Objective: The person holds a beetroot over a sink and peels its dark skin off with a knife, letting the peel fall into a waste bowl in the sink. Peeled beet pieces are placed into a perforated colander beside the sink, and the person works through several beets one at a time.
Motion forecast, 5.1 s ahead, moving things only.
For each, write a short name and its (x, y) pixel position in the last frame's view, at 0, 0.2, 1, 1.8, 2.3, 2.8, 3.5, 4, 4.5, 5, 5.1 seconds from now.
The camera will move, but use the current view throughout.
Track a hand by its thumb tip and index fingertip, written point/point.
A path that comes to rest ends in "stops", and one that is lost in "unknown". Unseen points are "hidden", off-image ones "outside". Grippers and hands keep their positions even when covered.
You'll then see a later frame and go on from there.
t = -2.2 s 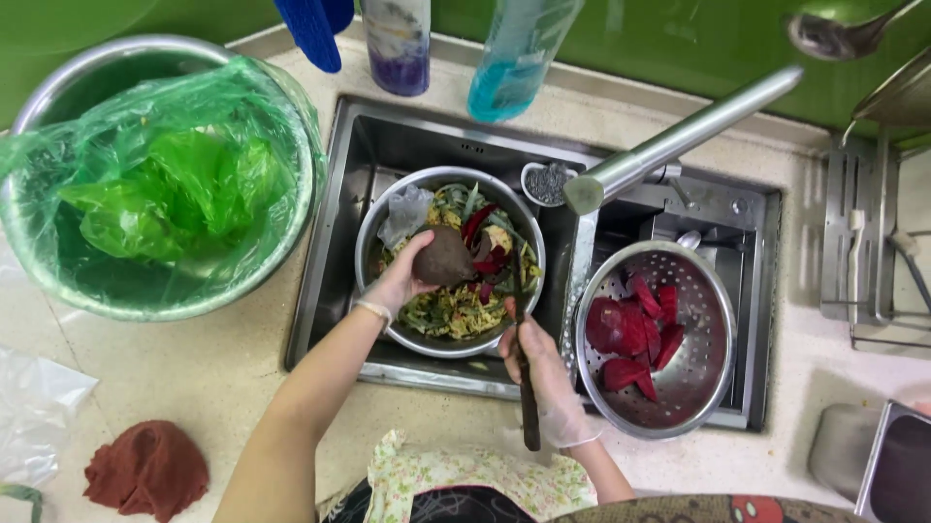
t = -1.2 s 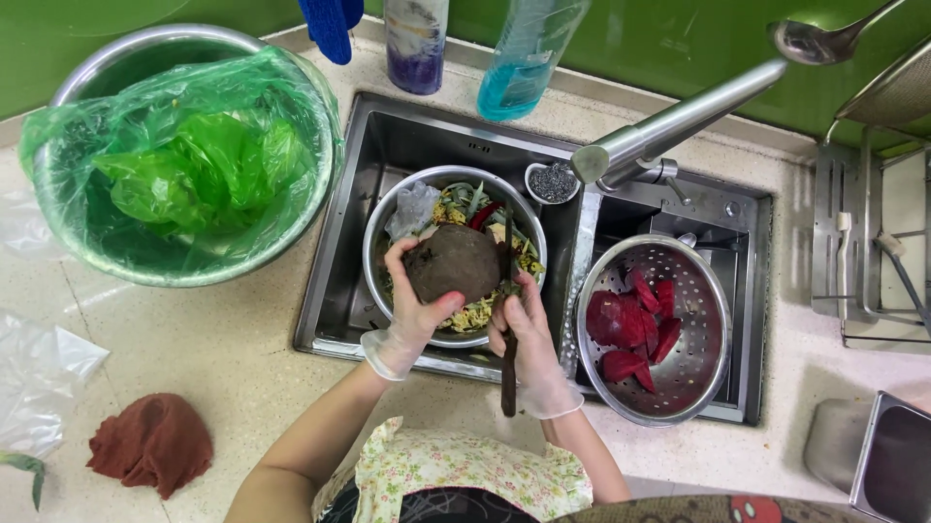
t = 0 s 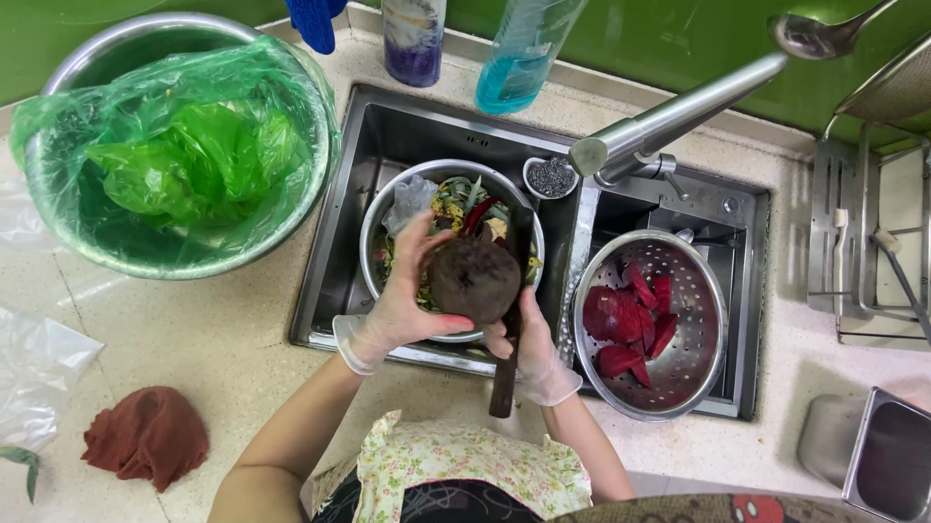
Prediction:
whole beetroot: (473, 279) (466, 284) (450, 266) (439, 266) (440, 264) (453, 266) (436, 276) (440, 285) (441, 292) (437, 254) (441, 253)
dark kitchen knife: (512, 305) (508, 300) (491, 293) (490, 280) (476, 268) (462, 277) (457, 265) (470, 272) (473, 265) (453, 296) (448, 298)
left hand: (475, 326)/(449, 236) (413, 281)/(473, 264) (477, 303)/(428, 240) (427, 256)/(436, 228) (450, 292)/(425, 230) (419, 254)/(440, 229) (432, 285)/(431, 235) (434, 294)/(440, 243) (431, 292)/(449, 254) (397, 250)/(436, 237) (403, 257)/(433, 241)
right hand: (532, 285)/(497, 317) (520, 293)/(493, 323) (491, 285)/(495, 266) (488, 308)/(516, 271) (476, 294)/(485, 262) (466, 301)/(480, 265) (472, 307)/(480, 265) (479, 304)/(481, 261) (486, 287)/(479, 261) (460, 322)/(485, 259) (456, 325)/(486, 264)

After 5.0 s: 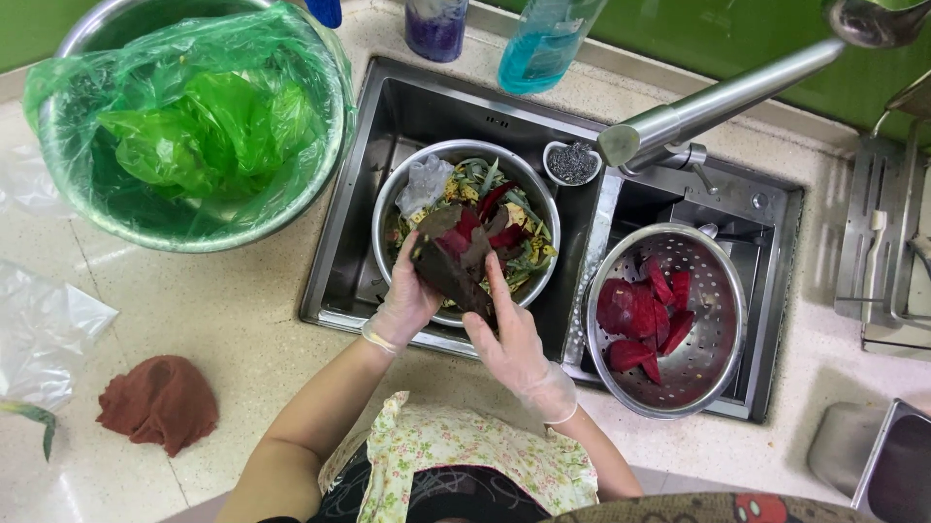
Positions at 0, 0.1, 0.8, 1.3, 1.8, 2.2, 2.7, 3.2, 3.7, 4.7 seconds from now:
whole beetroot: (449, 245) (453, 245) (457, 261) (452, 280) (460, 279) (459, 242) (457, 250) (454, 267) (450, 287) (454, 241)
dark kitchen knife: (464, 289) (459, 291) (474, 283) (485, 260) (520, 284) (464, 295) (470, 273) (470, 274) (467, 267) (460, 298)
left hand: (409, 240)/(449, 228) (415, 247)/(446, 232) (439, 274)/(448, 220) (438, 283)/(457, 232) (425, 251)/(469, 245) (437, 237)/(442, 210) (434, 255)/(435, 213) (436, 266)/(460, 219) (430, 264)/(471, 240) (435, 234)/(446, 206)
right hand: (471, 316)/(499, 253) (466, 319)/(500, 258) (486, 314)/(503, 258) (498, 299)/(497, 255) (541, 259)/(504, 245) (471, 324)/(509, 262) (484, 308)/(502, 256) (492, 315)/(503, 264) (492, 311)/(498, 261) (469, 327)/(502, 266)

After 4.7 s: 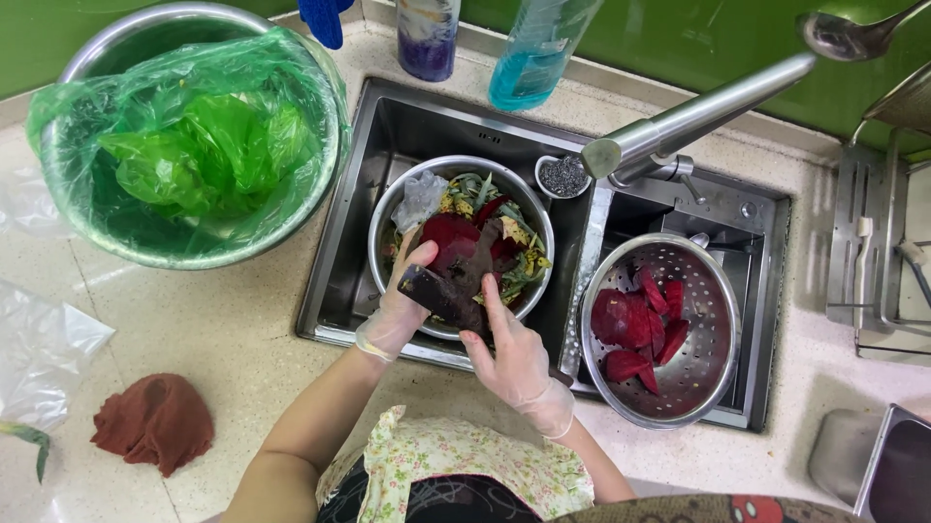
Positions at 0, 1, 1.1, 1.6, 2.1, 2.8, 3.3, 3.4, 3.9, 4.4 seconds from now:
whole beetroot: (449, 251) (442, 263) (443, 261) (448, 290) (444, 264) (449, 267) (445, 273) (445, 273) (454, 298) (450, 248)
dark kitchen knife: (455, 307) (460, 279) (460, 277) (475, 259) (503, 310) (471, 265) (462, 273) (461, 275) (479, 259) (449, 296)
left hand: (430, 244)/(441, 218) (419, 259)/(431, 220) (418, 261)/(432, 221) (423, 279)/(453, 240) (409, 246)/(443, 236) (435, 260)/(435, 224) (424, 262)/(442, 222) (423, 267)/(445, 225) (429, 275)/(467, 259) (414, 231)/(444, 228)
right hand: (465, 335)/(496, 274) (482, 319)/(495, 260) (483, 319)/(492, 257) (496, 309)/(489, 271) (507, 296)/(500, 264) (478, 298)/(494, 266) (482, 317)/(489, 273) (480, 321)/(488, 266) (494, 289)/(491, 266) (457, 324)/(491, 260)

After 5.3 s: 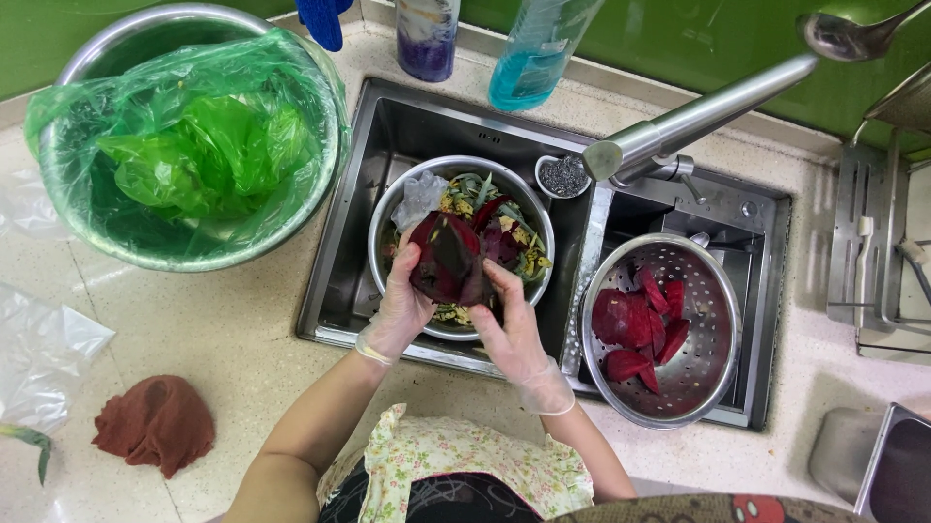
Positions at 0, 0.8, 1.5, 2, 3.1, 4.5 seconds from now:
whole beetroot: (442, 257) (445, 270) (452, 286) (444, 255) (441, 272) (450, 257)
dark kitchen knife: (460, 263) (453, 281) (506, 289) (452, 312) (447, 280) (447, 308)
left hand: (410, 247)/(430, 224) (430, 282)/(442, 221) (429, 282)/(466, 256) (415, 244)/(446, 237) (416, 267)/(442, 225) (416, 238)/(451, 231)
right hand: (475, 307)/(488, 264) (478, 322)/(491, 265) (512, 269)/(493, 287) (453, 335)/(479, 273) (473, 326)/(479, 275) (459, 336)/(476, 274)

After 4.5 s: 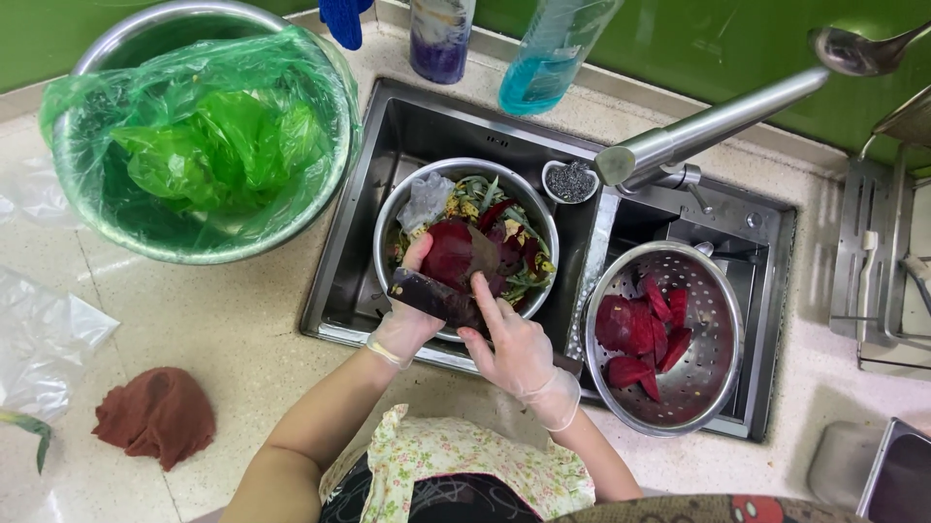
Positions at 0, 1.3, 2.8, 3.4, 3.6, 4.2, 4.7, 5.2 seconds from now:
whole beetroot: (455, 256) (446, 270) (458, 257) (449, 260) (449, 268) (447, 297) (446, 267) (455, 287)
dark kitchen knife: (451, 307) (458, 283) (459, 296) (462, 277) (469, 269) (471, 265) (492, 272) (483, 266)
left hand: (422, 235)/(457, 229) (426, 263)/(452, 229) (427, 240)/(452, 236) (426, 253)/(444, 220) (433, 265)/(452, 227) (428, 277)/(473, 254) (443, 278)/(450, 226) (454, 283)/(463, 239)
right hand: (462, 335)/(482, 273) (489, 320)/(493, 277) (474, 329)/(504, 265) (485, 319)/(504, 260) (493, 313)/(500, 270) (491, 305)/(487, 268) (497, 305)/(507, 256) (492, 298)/(497, 258)

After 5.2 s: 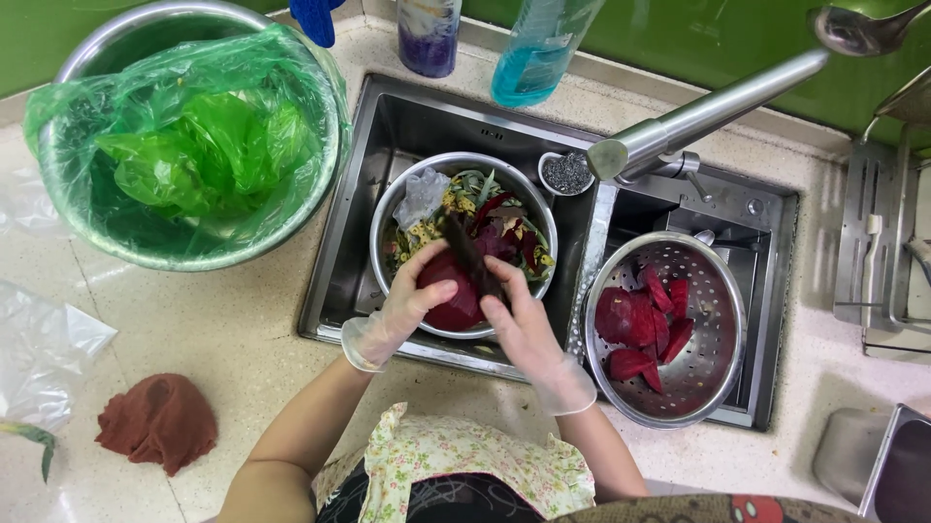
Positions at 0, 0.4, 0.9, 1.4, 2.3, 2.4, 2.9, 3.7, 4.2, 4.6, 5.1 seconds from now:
whole beetroot: (449, 288) (454, 280) (452, 271) (463, 256) (450, 257) (450, 256) (446, 260) (438, 274) (438, 281) (439, 291) (448, 262)
dark kitchen knife: (477, 267) (456, 302) (525, 279) (454, 308) (444, 264) (442, 263) (443, 267) (458, 299) (462, 275) (466, 263) (505, 310)
left hand: (449, 285)/(457, 239) (449, 263)/(463, 239) (421, 239)/(450, 237) (428, 235)/(465, 231) (406, 249)/(432, 231) (411, 250)/(434, 229) (413, 251)/(437, 232) (408, 269)/(447, 222) (409, 279)/(454, 231) (411, 270)/(461, 246) (406, 240)/(445, 234)
right hand: (486, 299)/(491, 259) (478, 334)/(483, 270) (532, 261)/(518, 236) (469, 339)/(504, 274) (462, 306)/(496, 246) (463, 305)/(495, 248) (472, 309)/(496, 250) (492, 339)/(495, 269) (489, 322)/(488, 265) (488, 308)/(482, 269) (507, 281)/(503, 264)

